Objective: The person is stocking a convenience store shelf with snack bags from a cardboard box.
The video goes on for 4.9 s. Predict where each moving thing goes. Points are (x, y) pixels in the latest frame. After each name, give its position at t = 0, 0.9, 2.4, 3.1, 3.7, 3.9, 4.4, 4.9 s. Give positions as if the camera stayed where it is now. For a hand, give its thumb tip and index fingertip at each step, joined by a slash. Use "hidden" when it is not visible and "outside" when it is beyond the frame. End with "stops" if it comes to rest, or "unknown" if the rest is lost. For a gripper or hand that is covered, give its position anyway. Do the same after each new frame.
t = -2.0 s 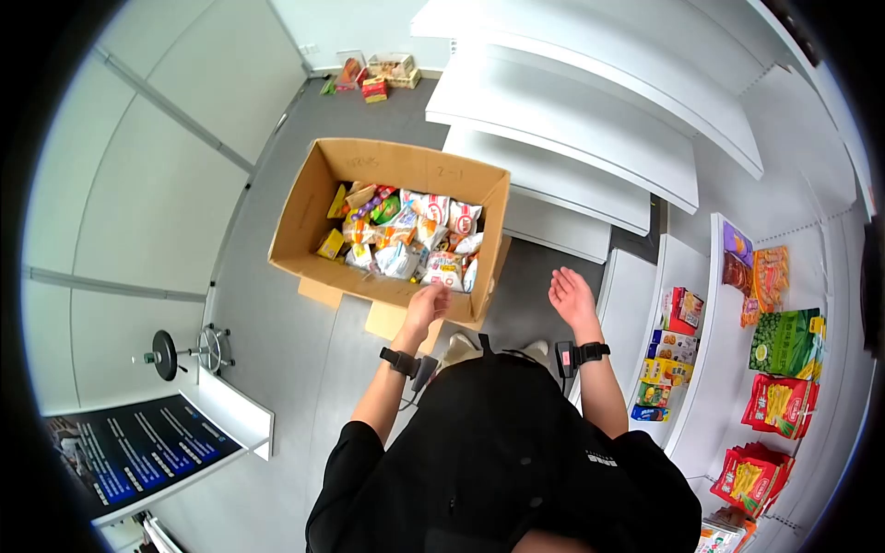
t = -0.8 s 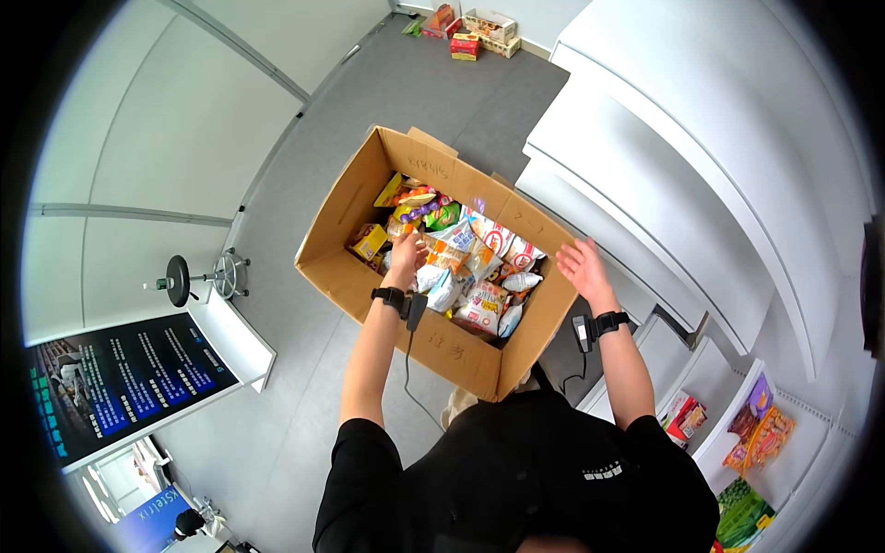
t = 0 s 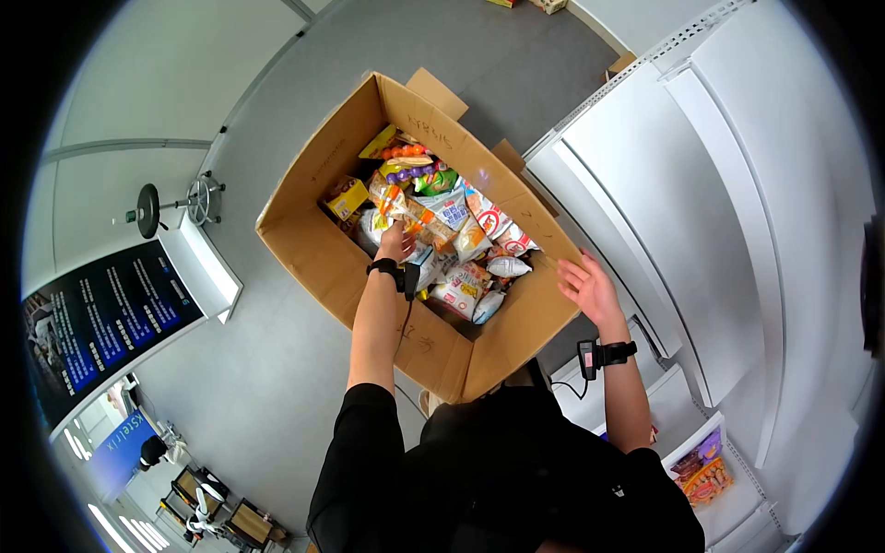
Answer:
white and yellow yogurt bread bag: (456, 223) (459, 225) (480, 312) (518, 374) (610, 433) (639, 442) (664, 466) (661, 494)
left hand: (403, 219)/(406, 226) (454, 246)/(454, 252) (449, 349)/(459, 356) (446, 416)/(452, 417) (581, 471)/(588, 454) (610, 470)/(619, 455) (649, 476)/(654, 462) (654, 467)/(657, 456)
right hand: (588, 259)/(579, 251) (585, 263)/(579, 250) (499, 329)/(483, 331) (506, 433)/(514, 399) (597, 480)/(604, 453) (619, 493)/(630, 466) (650, 492)/(659, 476) (650, 496)/(658, 497)

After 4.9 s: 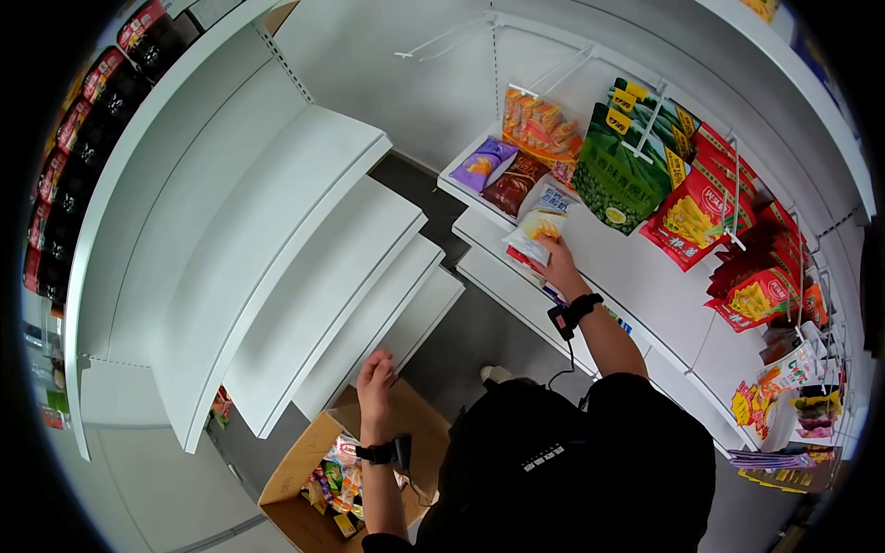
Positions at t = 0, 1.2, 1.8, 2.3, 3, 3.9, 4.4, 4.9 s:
small white and blue bread bag: (375, 495) (375, 495) (375, 495) (375, 495) (375, 495) (375, 493) (373, 488) (347, 489)
left hand: (383, 362)/(384, 354) (371, 388)/(372, 380) (364, 474)/(367, 467) (375, 529)/(378, 521) (369, 530)/(379, 518) (365, 502)/(376, 500) (375, 499)/(378, 496) (353, 505)/(359, 500)
right hand: (532, 254)/(536, 233) (548, 214)/(551, 233) (499, 282)/(501, 294) (389, 387)/(397, 392) (352, 456)/(373, 443) (337, 449)/(355, 448) stops

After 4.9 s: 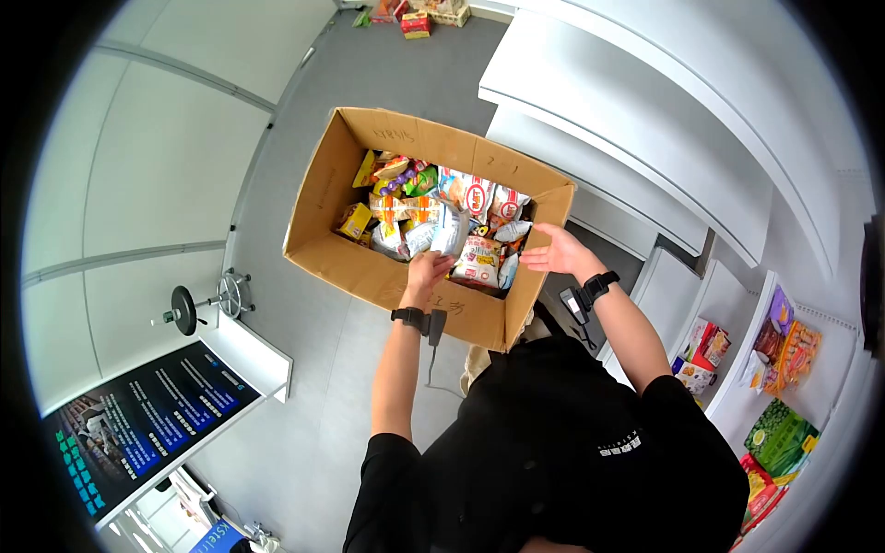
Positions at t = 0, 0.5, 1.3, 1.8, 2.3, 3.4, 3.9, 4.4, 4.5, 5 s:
small white and blue bread bag: (449, 231) (477, 259) (600, 362) (644, 450) (659, 460) (681, 423) (718, 415) (734, 402) stops
left hand: (435, 251)/(443, 253) (457, 286)/(454, 287) (572, 388)/(561, 380) (636, 461)/(632, 451) (652, 469)/(653, 457) (670, 424)/(671, 419) (683, 382)/(682, 373) (709, 367)/(707, 360) (709, 367)/(707, 360) unknown
right hand: (537, 224)/(531, 233) (525, 282)/(530, 263) (619, 379)/(611, 358) (656, 471)/(652, 453) (666, 486)/(667, 466) (678, 446)/(673, 434) (720, 429)/(716, 422) (738, 412)/(728, 405) stops

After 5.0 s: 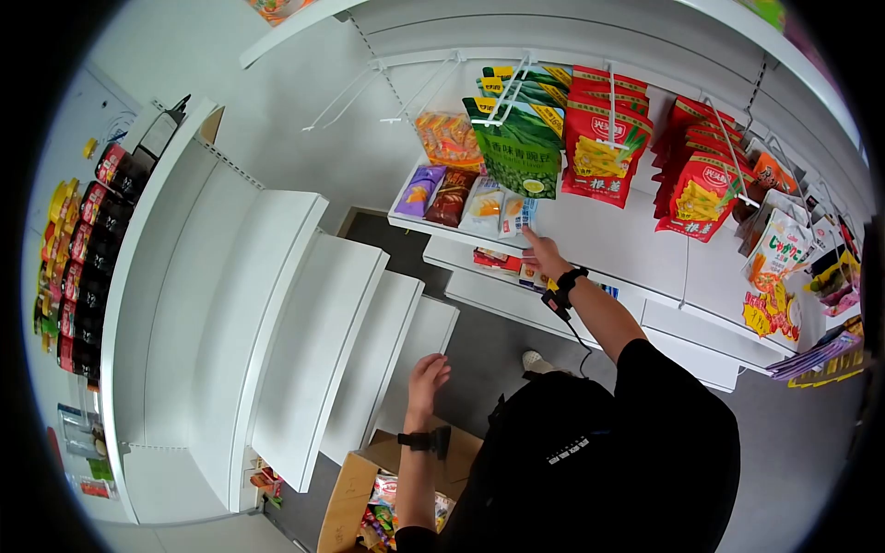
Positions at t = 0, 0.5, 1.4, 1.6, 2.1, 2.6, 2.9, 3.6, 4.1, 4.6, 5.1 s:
right hand: (524, 228)/(526, 244) (545, 283)/(541, 292) (590, 329)/(576, 338) (607, 344)/(593, 352) (583, 381)/(572, 387) (473, 431)/(470, 437) (417, 464)/(419, 468) (372, 480)/(384, 479) (370, 477)/(384, 478) (372, 478)/(384, 479) (378, 482)/(386, 483)

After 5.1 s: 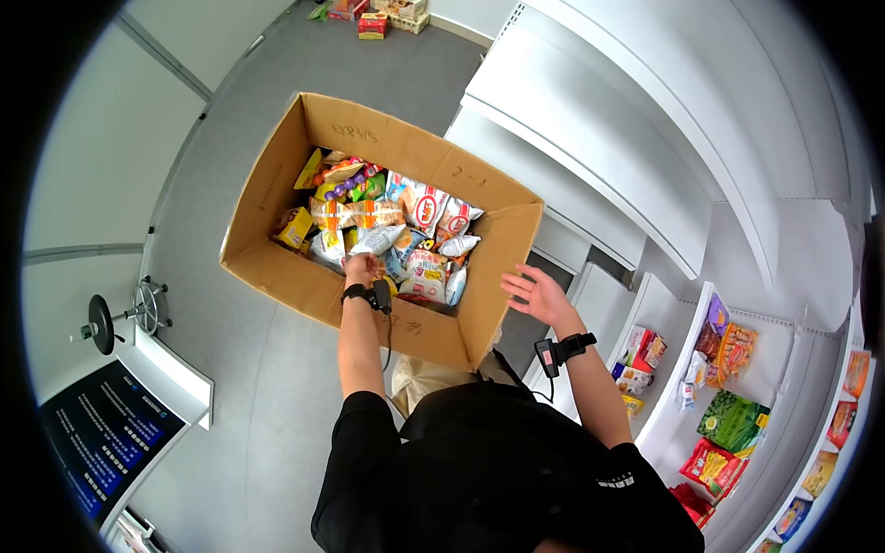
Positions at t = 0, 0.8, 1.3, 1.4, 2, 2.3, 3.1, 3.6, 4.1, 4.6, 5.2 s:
small white bread bag with printed back: (376, 242) (473, 284) (525, 342) (533, 352) (603, 431) (611, 433) (646, 414) (666, 397) (676, 414) (669, 436) (670, 429)
left hand: (367, 252)/(367, 252) (436, 294)/(438, 278) (496, 353)/(502, 338) (508, 363)/(515, 349) (595, 440)/(597, 434) (608, 453)/(611, 440) (643, 415)/(675, 406) (666, 406)/(670, 390) (671, 418)/(671, 409) (663, 433)/(664, 429) (661, 414)/(660, 410)
right hand: (531, 268)/(516, 267) (523, 302)/(505, 298) (560, 357)/(539, 349) (567, 368)/(547, 359) (616, 448)/(610, 438) (620, 457)/(617, 446) (659, 428)/(652, 418) (674, 427)/(661, 411) (683, 430)/(675, 425) (669, 442)/(658, 446) (679, 435)/(668, 434)

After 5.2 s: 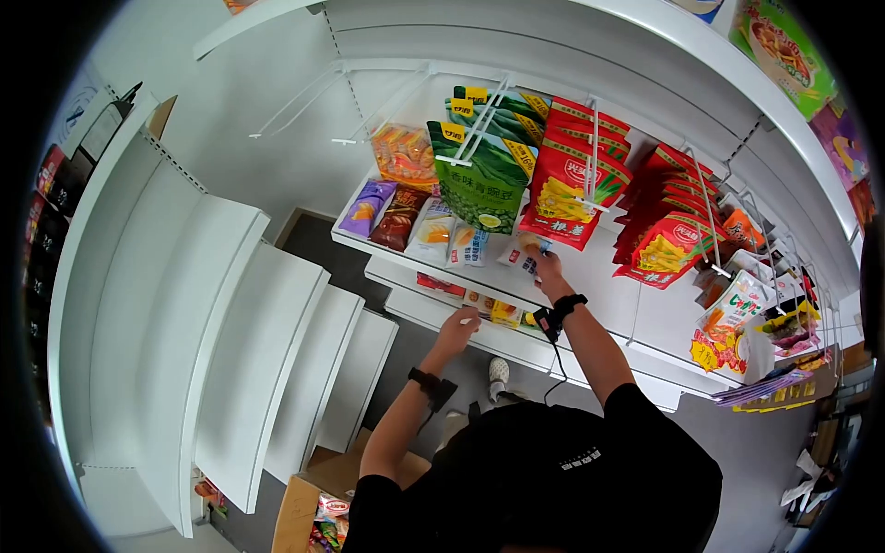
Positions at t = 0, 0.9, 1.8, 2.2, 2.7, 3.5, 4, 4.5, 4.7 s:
small white bread bag with printed back: (526, 252) (506, 255) stops
left hand: (478, 321)/(476, 313) (455, 337)/(454, 330) (409, 402)/(411, 393) (402, 442)/(405, 434) (426, 501)/(428, 495) outside outside outside outside/(361, 550)
right hand: (527, 246)/(534, 252) (516, 263)/(516, 270) (517, 322)/(507, 326) (529, 346)/(516, 349) (528, 385)/(518, 388) (413, 460)/(410, 461) (345, 506)/(351, 499) (312, 492)/(330, 485) (308, 497)/(321, 490)

